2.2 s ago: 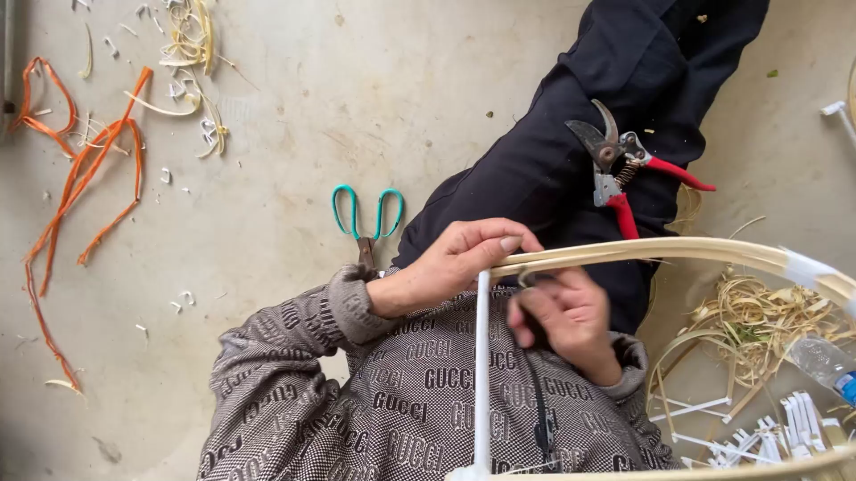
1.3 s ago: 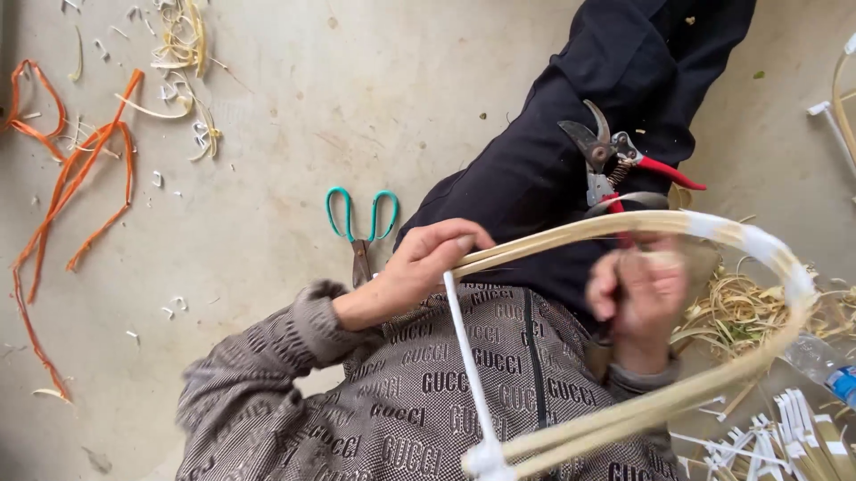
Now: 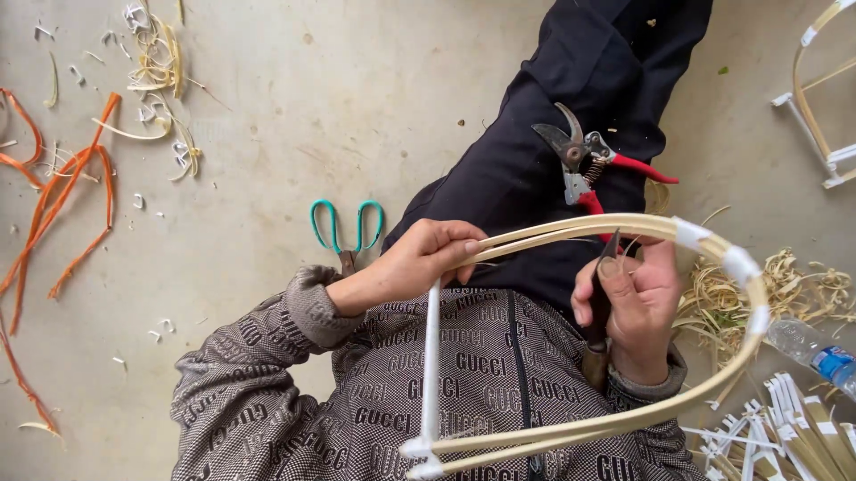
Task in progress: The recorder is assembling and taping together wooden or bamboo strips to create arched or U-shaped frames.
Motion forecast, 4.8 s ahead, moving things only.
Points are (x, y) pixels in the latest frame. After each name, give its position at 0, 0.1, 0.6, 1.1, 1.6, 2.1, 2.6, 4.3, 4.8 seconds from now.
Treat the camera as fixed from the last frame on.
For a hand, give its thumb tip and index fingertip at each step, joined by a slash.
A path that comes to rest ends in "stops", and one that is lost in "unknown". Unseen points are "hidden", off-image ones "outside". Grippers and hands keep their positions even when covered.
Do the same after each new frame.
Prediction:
U-shaped bamboo frame with white crossbar: (588, 334) (617, 330) (576, 346) (554, 358) (622, 346) (566, 349) (540, 354) hidden (491, 261)
knife with wooden handle: (599, 305) (572, 310) (555, 313) (582, 318) (521, 314) (543, 322) (541, 313) hidden hidden
left hand: (478, 244)/(490, 255) (493, 240)/(505, 252) (465, 269)/(473, 287) (444, 276)/(453, 293) (495, 262)/(509, 272) (458, 272)/(471, 286) (438, 285)/(453, 301) unknown
right hand: (606, 259)/(619, 216) (570, 266)/(581, 226) (546, 279)/(545, 253) (581, 285)/(578, 266) (515, 288)/(512, 258) (534, 276)/(536, 241) (543, 277)/(543, 262) unknown

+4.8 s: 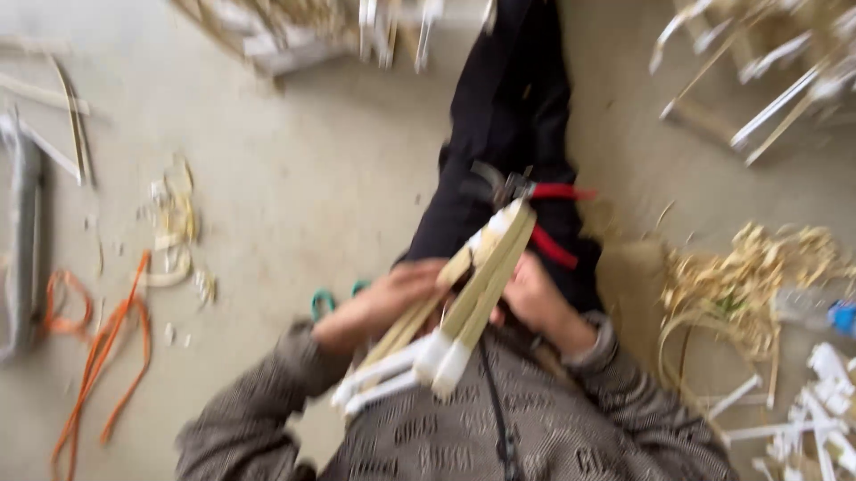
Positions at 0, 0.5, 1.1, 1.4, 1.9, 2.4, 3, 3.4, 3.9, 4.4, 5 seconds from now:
U-shaped bamboo frame with white crossbar: (455, 301) (473, 292) (433, 260) (502, 270) (502, 301) (503, 292) (466, 208) (502, 165) (504, 204) (437, 249) (455, 299)
knife with wooden handle: hidden (500, 305) (598, 282) (552, 337) (506, 313) (500, 305) (562, 288) (564, 276) (550, 294) (522, 325) (551, 304)
left hand: (445, 280)/(466, 272) (453, 271)/(475, 254) (446, 256)/(463, 260) (453, 261)/(473, 245) (458, 272)/(482, 261) (451, 279)/(473, 271) (449, 286)/(467, 264) (436, 247)/(478, 299) (427, 243)/(462, 237) (469, 178)/(478, 168) (486, 219)/(489, 210)
right hand: (486, 269)/(475, 274) (481, 312)/(495, 255) (562, 223)/(589, 171) (512, 267)/(493, 261) (481, 278)/(469, 253) (478, 290)/(488, 262) (520, 221)/(530, 169) (540, 200)/(507, 197) (523, 215)/(502, 232) (486, 264)/(461, 246) (516, 230)/(503, 210)

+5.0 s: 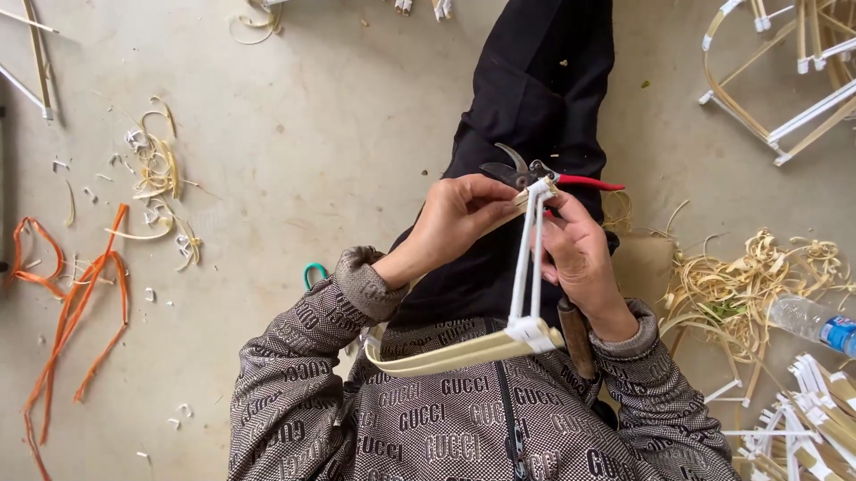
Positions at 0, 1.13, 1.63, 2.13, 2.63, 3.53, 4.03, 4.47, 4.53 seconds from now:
U-shaped bamboo frame with white crossbar: (468, 287) (446, 278) (461, 195) hidden hidden hidden hidden hidden hidden
U-shaped bamboo frame with white crossbar: hidden hidden outside outside outside (429, 289) (427, 244) (490, 238) (486, 247)
knife with wooden handle: (564, 301) (541, 278) (533, 297) stops
red-handled pruning shears: (532, 183) (532, 183) (532, 183) (532, 183) (551, 202) (641, 200) (606, 201) (592, 188) (591, 192)
left hand: (511, 206)/(513, 197) (482, 193)/(500, 169) (381, 127)/(383, 96) outside outside (502, 197)/(524, 180) (407, 144)/(422, 103) (484, 208)/(525, 162) (495, 186)/(527, 146)
right hand: (543, 222)/(529, 198) (517, 255)/(517, 203) (513, 241)/(507, 211) unknown

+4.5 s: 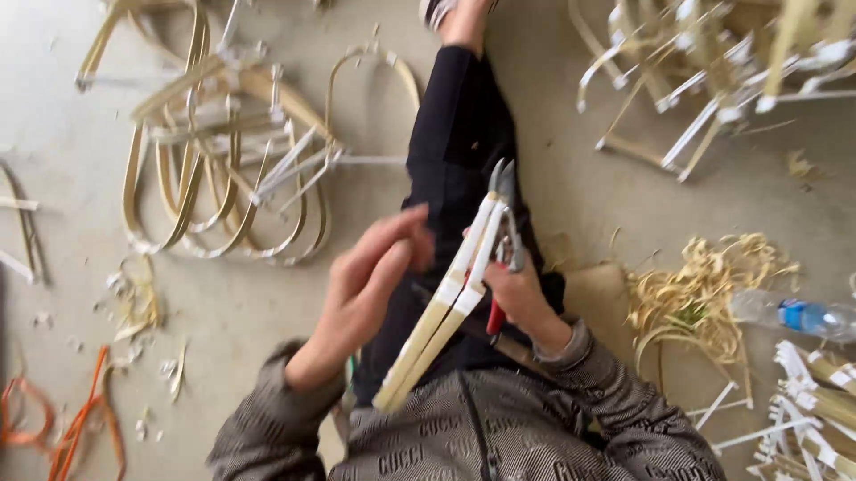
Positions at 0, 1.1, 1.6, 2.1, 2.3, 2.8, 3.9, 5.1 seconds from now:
U-shaped bamboo frame with white crossbar: (441, 305) (426, 373) (419, 356) (391, 201) (455, 194) (511, 199) hidden (764, 175)
U-shaped bamboo frame with white crossbar: (372, 107) (372, 107) (372, 107) (372, 107) (372, 107) (372, 107) (317, 118) (490, 210)
red-handled pruning shears: (506, 240) (602, 221) (498, 254) (469, 261) stops
left hand: (409, 259)/(429, 221) (455, 268)/(473, 252) (435, 256)/(452, 240) (302, 196)/(291, 152) (402, 252)/(392, 184) (455, 303)/(470, 275) (334, 122)/(338, 103) (426, 242)/(441, 191)
right hand: (473, 256)/(466, 242) (552, 242)/(552, 215) (500, 265)/(494, 216) (473, 263)/(462, 226) (497, 236)/(483, 218) (520, 225)/(508, 217) (478, 249)/(470, 221) (542, 209)/(516, 202)

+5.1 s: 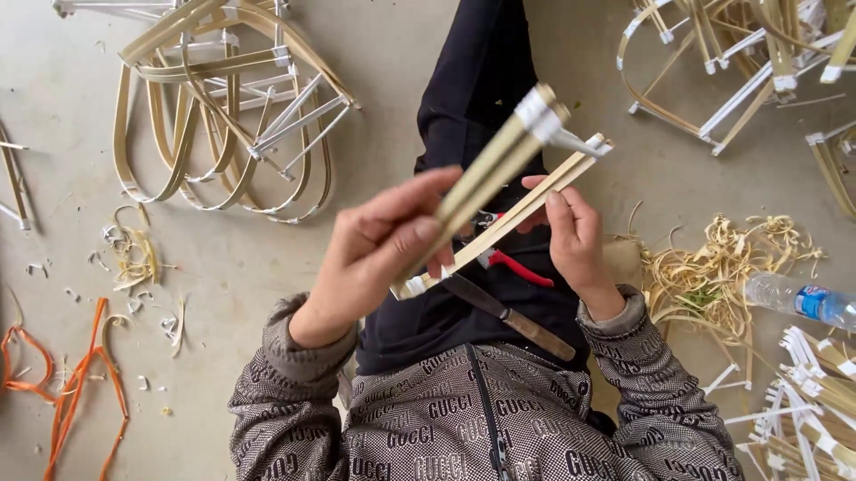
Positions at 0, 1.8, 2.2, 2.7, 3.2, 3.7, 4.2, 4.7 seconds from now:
U-shaped bamboo frame with white crossbar: (502, 194) (407, 365) (408, 357) (428, 244) (449, 312) (408, 346) stops
red-handled pruning shears: (492, 240) (516, 249) (565, 223) (547, 232) (508, 225) (583, 223) (588, 217) (500, 269)
left hand: (433, 227)/(450, 173) (457, 255)/(474, 238) (452, 251)/(470, 233) (360, 197)/(354, 153) (461, 241)/(471, 204) (450, 235)/(468, 215) (449, 248)/(465, 229) (448, 259)/(464, 236)
right hand: (555, 192)/(527, 183) (527, 243)/(524, 202) (556, 229)/(559, 178) (510, 266)/(507, 212) (472, 247)/(466, 222) (552, 224)/(565, 176) (544, 236)/(562, 188) (508, 283)/(497, 227)

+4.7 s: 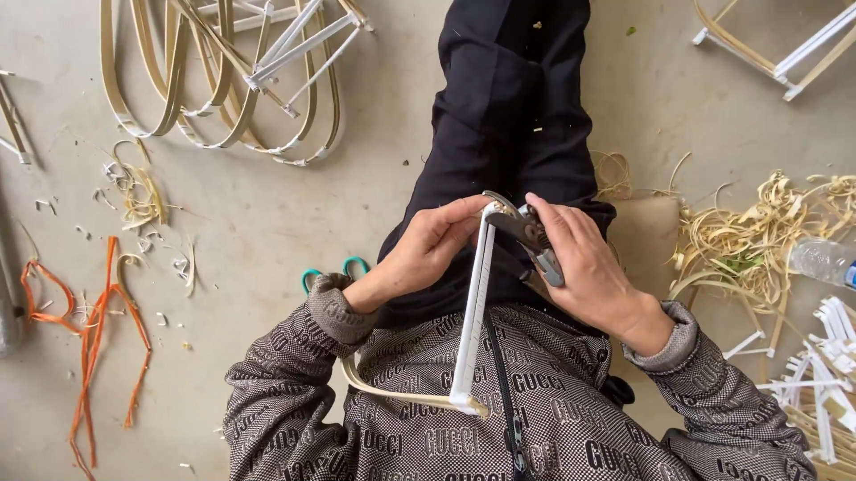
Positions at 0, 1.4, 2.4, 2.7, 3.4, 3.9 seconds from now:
U-shaped bamboo frame with white crossbar: (421, 327) (552, 133) (575, 131) (532, 146) outside outside
red-handled pruning shears: (531, 238) (498, 177) stops
left hand: (475, 223)/(496, 199) (451, 216)/(462, 120) (450, 155)/(439, 96) (453, 168)/(453, 115) (196, 88)/(189, 50) (240, 48)/(212, 11)
right hand: (538, 254)/(535, 192) (569, 158)/(556, 133) (585, 271)/(616, 207) (545, 306)/(576, 268) outside (555, 169)/(567, 126)

